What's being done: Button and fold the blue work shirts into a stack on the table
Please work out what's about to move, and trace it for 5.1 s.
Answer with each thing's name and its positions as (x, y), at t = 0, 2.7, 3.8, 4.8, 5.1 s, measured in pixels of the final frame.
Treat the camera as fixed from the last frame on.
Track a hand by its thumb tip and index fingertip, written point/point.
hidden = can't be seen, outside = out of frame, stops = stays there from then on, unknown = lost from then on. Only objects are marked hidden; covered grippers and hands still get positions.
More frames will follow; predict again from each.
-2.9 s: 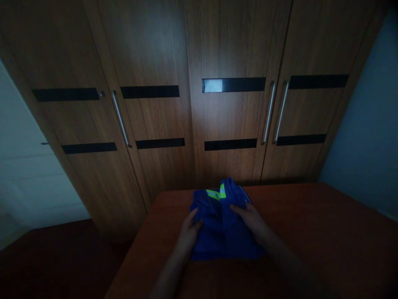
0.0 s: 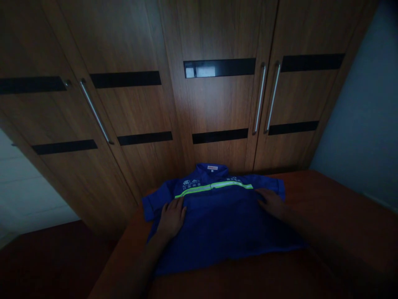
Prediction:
blue work shirt with reflective stripe: (221, 218) (235, 242) stops
left hand: (185, 207)/(185, 199) outside/(209, 284) unknown
right hand: (260, 199)/(255, 191) (233, 253)/(228, 248) (237, 273)/(234, 280) (236, 278)/(230, 283) (240, 272)/(234, 274)

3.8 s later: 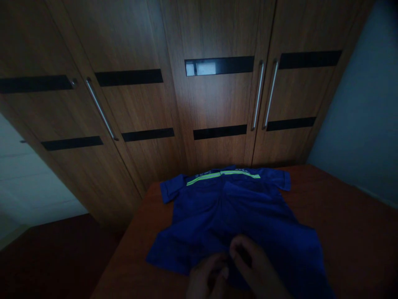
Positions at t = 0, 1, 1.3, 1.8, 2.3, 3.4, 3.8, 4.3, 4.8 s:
right hand: (234, 251)/(231, 256) (232, 254)/(227, 258) (236, 249)/(231, 252) (251, 230)/(248, 231) (262, 225)/(255, 210) (236, 232)/(230, 228) (238, 232)/(229, 228) (270, 207)/(263, 201) (242, 217)/(236, 207)

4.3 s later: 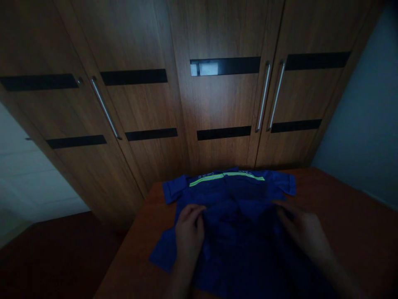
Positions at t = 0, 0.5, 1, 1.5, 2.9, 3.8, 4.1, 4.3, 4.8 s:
left hand: (200, 215)/(208, 210) (211, 228)/(217, 210) (229, 218)/(236, 218) (227, 219)/(236, 220) (229, 221)/(231, 214) (222, 215)/(231, 215) (223, 216)/(229, 218) (223, 219)/(230, 221) (193, 200)/(197, 196)
right hand: (276, 211)/(267, 204) (246, 220)/(240, 209) (242, 217)/(235, 217) (239, 216)/(233, 217) (239, 220)/(229, 214) (233, 219)/(227, 214) (232, 218)/(227, 210) (233, 219)/(226, 211) (273, 195)/(266, 189)

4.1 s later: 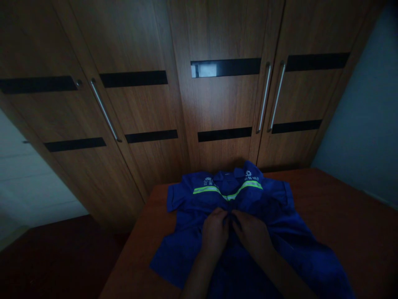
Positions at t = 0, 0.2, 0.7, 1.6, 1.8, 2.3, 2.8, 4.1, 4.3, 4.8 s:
blue work shirt with reflective stripe: (235, 229) (235, 229) (237, 230) (235, 229) (235, 229) (235, 229) (235, 229) (236, 235) (237, 237) (208, 229)
left hand: (226, 219)/(233, 221) (226, 222)/(234, 224) (196, 203)/(200, 199) (225, 219)/(226, 216) (227, 220)/(227, 217) (225, 222)/(232, 222) (225, 224)/(232, 227) (188, 267)/(188, 238) (189, 265)/(184, 228) (202, 260)/(191, 225)
right hand: (236, 221)/(230, 213) (237, 222)/(229, 214) (277, 198)/(270, 191) (235, 218)/(231, 219) (237, 214)/(233, 214) (236, 221)/(230, 215) (238, 220)/(233, 219) (274, 253)/(270, 234) (281, 240)/(273, 236) (196, 230)/(194, 222)

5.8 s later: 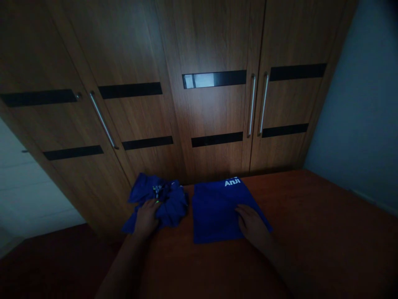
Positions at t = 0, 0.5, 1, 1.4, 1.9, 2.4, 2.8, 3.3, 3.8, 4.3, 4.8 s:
blue work shirt with reflective stripe: (158, 203) (138, 192) (145, 198) (152, 210) (153, 209) (149, 210) stops
blue work shirt with Anji logo: (225, 211) (225, 211) (225, 211) (225, 211) (225, 211) (226, 212) (233, 223) (232, 222) (228, 220) stops
left hand: (153, 214)/(165, 201) (134, 200)/(145, 199) (144, 202)/(153, 204) (148, 218)/(165, 205) (158, 203)/(156, 191) (165, 213)/(166, 202) (202, 222)/(198, 207) (213, 219)/(213, 202) (212, 215)/(208, 202) (209, 213)/(209, 207) (204, 213)/(202, 207)
right hand: (241, 217)/(234, 210) (241, 217)/(235, 210) (241, 218)/(235, 210) (241, 217)/(235, 210) (241, 217)/(235, 210) (244, 221)/(237, 213) (255, 229)/(246, 221) (250, 229)/(243, 222) (224, 217)/(224, 210) (225, 208)/(222, 211) (227, 209)/(222, 212)

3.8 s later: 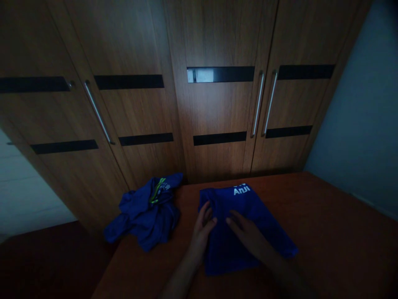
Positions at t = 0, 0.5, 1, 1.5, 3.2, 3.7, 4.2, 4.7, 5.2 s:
blue work shirt with Anji logo: (240, 228) (240, 228) (241, 228) (241, 228) (245, 232) (254, 235) (256, 235) (261, 238) (261, 236)
left hand: (216, 218)/(210, 204) (212, 215)/(212, 209) (206, 215)/(203, 209) (214, 218)/(221, 210) (182, 224)/(182, 209) (185, 230)/(182, 210) (192, 230)/(191, 210) (188, 248)/(201, 225) (196, 199)/(199, 198)
right hand: (228, 220)/(227, 213) (228, 210)/(224, 213) (230, 212)/(225, 214) (223, 217)/(222, 209) (306, 198)/(305, 201) (323, 205)/(319, 204) (323, 232)/(304, 219) (334, 240)/(311, 222) (308, 188)/(305, 190)

